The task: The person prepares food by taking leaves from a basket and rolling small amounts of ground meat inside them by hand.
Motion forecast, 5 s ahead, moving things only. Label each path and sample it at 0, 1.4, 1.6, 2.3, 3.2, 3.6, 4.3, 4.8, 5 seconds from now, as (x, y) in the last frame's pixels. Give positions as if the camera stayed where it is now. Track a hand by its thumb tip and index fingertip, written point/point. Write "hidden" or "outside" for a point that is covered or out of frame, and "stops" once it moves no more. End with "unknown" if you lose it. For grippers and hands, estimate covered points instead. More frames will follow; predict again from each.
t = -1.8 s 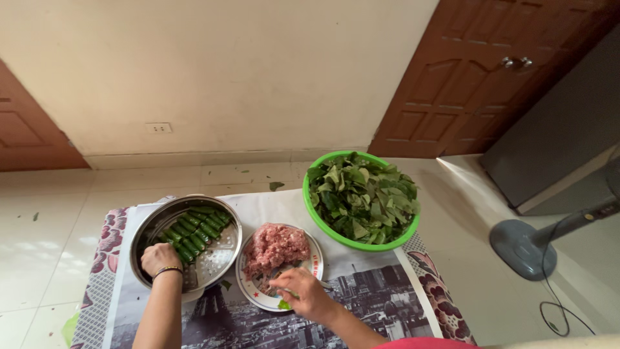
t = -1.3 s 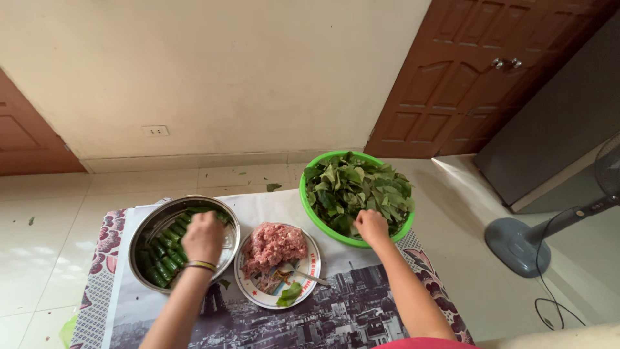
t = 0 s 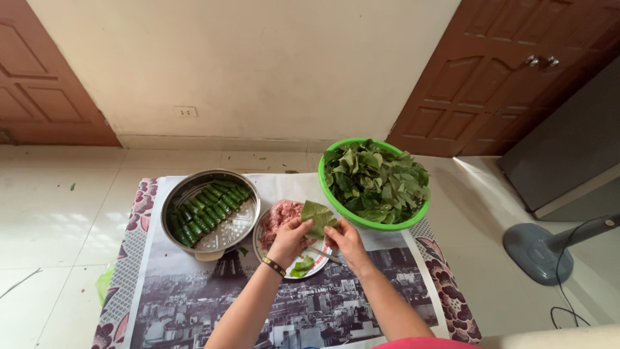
large green leaf wrapper: (318, 218) (312, 229) (307, 228) (307, 226) (313, 219) (319, 211) (320, 212) (316, 211) (307, 206)
small light green leaf piece: hidden hidden hidden hidden hidden hidden (332, 200) (329, 198) (308, 214)
left hand: (308, 221)/(313, 219) (305, 226)/(310, 225) (301, 224)/(305, 222) (299, 222)/(303, 219) (308, 214)/(313, 205) (322, 195)/(318, 203) (323, 201)/(324, 204) (312, 211)/(312, 194) (305, 214)/(297, 198)
right hand: (326, 228)/(328, 229) (341, 194)/(348, 182) (353, 178)/(356, 178) (370, 206)/(372, 198) (362, 180)/(362, 178) (351, 187)/(353, 187) (349, 190)/(350, 191) (338, 198)/(335, 195) (315, 217)/(314, 215)

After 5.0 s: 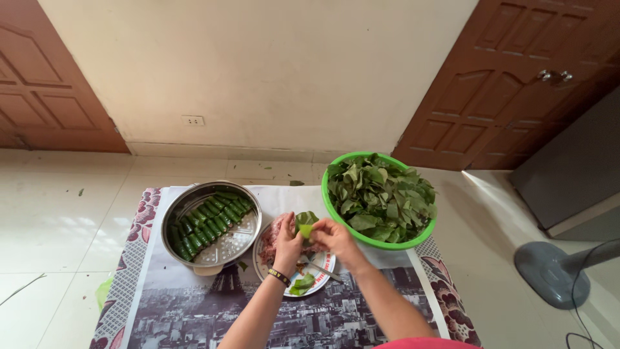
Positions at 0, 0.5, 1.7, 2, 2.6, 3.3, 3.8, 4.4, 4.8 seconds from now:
large green leaf wrapper: (306, 221) (303, 224) (312, 230) (304, 232) (293, 236) (287, 235) (270, 244) (268, 262) (267, 263)
metal spoon: (324, 270) hidden hidden hidden hidden hidden (299, 261) (308, 253) (307, 266)
left hand: (304, 230)/(296, 212) (288, 227)/(302, 227) (297, 233)/(303, 225) (296, 234)/(301, 225) (288, 234)/(294, 224) (284, 234)/(289, 230) (266, 240)/(270, 236) (265, 257)/(268, 255) (264, 256)/(267, 253)
right hand: (314, 234)/(313, 232) (302, 236)/(305, 234) (312, 237)/(313, 226) (309, 240)/(306, 222) (302, 243)/(293, 225) (288, 244)/(289, 222) (305, 252)/(303, 248) (324, 269)/(317, 255) (326, 274)/(318, 263)

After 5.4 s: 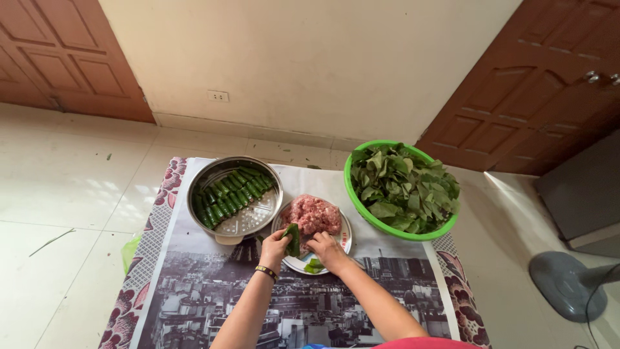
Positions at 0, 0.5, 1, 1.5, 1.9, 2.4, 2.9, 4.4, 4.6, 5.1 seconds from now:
large green leaf wrapper: (292, 239) (305, 248) (309, 246) (308, 242) (310, 245) (310, 241) (307, 241) (296, 236) (299, 237) (302, 237)
small portion of ground meat: (308, 237) (303, 231) (307, 229) (310, 227) (311, 226) (312, 225) (307, 225) (296, 220) (299, 222) hidden
left hand: (289, 234)/(292, 230) (306, 238)/(309, 234) (305, 231)/(313, 230) (305, 229)/(311, 224) (310, 236)/(315, 225) (305, 232)/(311, 222) (305, 228)/(309, 219) (295, 224)/(297, 215) (298, 224)/(299, 216) (298, 225)/(300, 219)
right hand: (314, 249)/(308, 243) (304, 231)/(302, 226) (312, 234)/(308, 222) (321, 227)/(318, 222) (310, 228)/(312, 223) (320, 226)/(317, 221) (320, 227)/(317, 225) (326, 217)/(328, 210) (315, 219)/(310, 214) (313, 242)/(303, 226)

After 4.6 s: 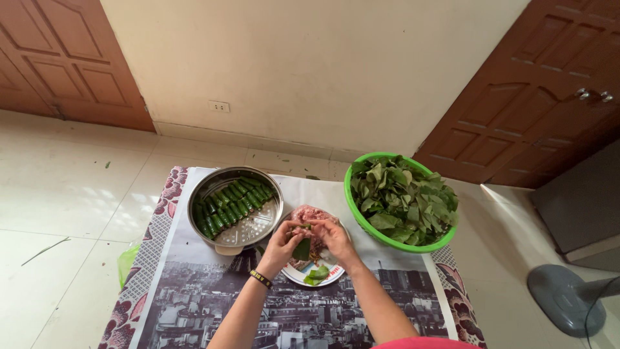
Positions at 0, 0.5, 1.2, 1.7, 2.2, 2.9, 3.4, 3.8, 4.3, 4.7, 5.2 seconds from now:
large green leaf wrapper: (301, 247) (305, 247) (320, 228) (321, 234) (298, 227) hidden hidden hidden hidden hidden (276, 205)
left hand: (301, 234)/(302, 226) (301, 235)/(303, 229) (312, 233)/(310, 232) (312, 236)/(310, 236) (296, 227)/(299, 230) (272, 202)/(263, 204) (270, 204)/(267, 205) (267, 205)/(266, 204) (267, 204)/(266, 205) (278, 204)/(266, 205) (374, 226)/(370, 213)
right hand: (318, 229)/(313, 224) (316, 252)/(307, 236) (320, 234)/(319, 230) (320, 237)/(317, 236) (305, 239)/(306, 234) (307, 242)/(303, 229) (308, 247)/(303, 236) (309, 250)/(303, 239) (313, 251)/(308, 242) (383, 218)/(392, 207) (386, 226)/(385, 225)

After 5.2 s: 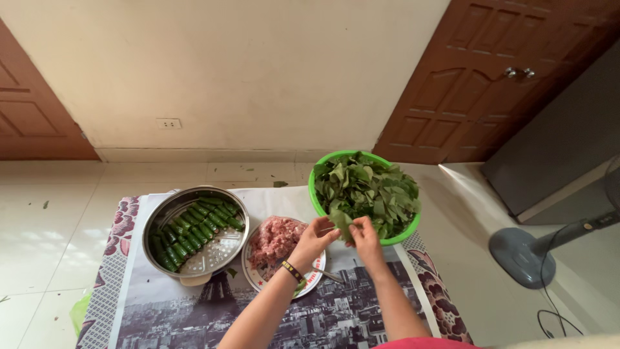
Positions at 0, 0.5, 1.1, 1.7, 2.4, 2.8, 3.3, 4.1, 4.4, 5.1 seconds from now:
round green leaf: (341, 223) (334, 237) (305, 252) (305, 269) (224, 282) stops
pointed green leaf: hidden hidden hidden hidden (344, 222) (299, 239) (284, 249) (274, 249) (273, 249) (249, 238)
left hand: (339, 231)/(333, 218) (329, 236)/(328, 233) (301, 249)/(300, 242) (301, 257)/(301, 252) (319, 225)/(324, 224) (293, 238)/(292, 238) (275, 249)/(275, 244) (264, 251)/(265, 246) (268, 253)/(267, 248) (248, 239)/(247, 231)
right hand: (352, 227)/(350, 226) (350, 242)/(347, 239) (314, 256)/(311, 256) (370, 210)/(373, 204) (349, 222)/(347, 219) (300, 240)/(300, 239) (288, 248)/(282, 253) (295, 240)/(291, 233) (283, 249)/(283, 235) (268, 248)/(291, 213)

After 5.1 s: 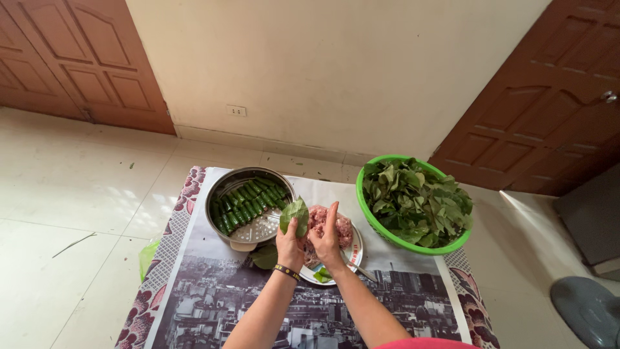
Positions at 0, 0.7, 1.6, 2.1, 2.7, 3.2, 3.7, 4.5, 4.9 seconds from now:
pointed green leaf: (294, 217) (325, 230) (315, 230) (319, 232) stops
dark green leaf: hidden hidden hidden hidden hidden (381, 205) (388, 206) (391, 197) (400, 201)
left hand: (294, 218)/(294, 211) (321, 231)/(322, 226) (313, 225)/(313, 217) (317, 228)/(320, 224) stops
right hand: (311, 228)/(337, 200) (332, 235)/(333, 226) (413, 210)/(413, 208) (390, 192)/(389, 193) (372, 201)/(374, 200) (393, 195)/(390, 195) (401, 196)/(400, 191) (406, 197)/(404, 200) (420, 215)/(418, 210)

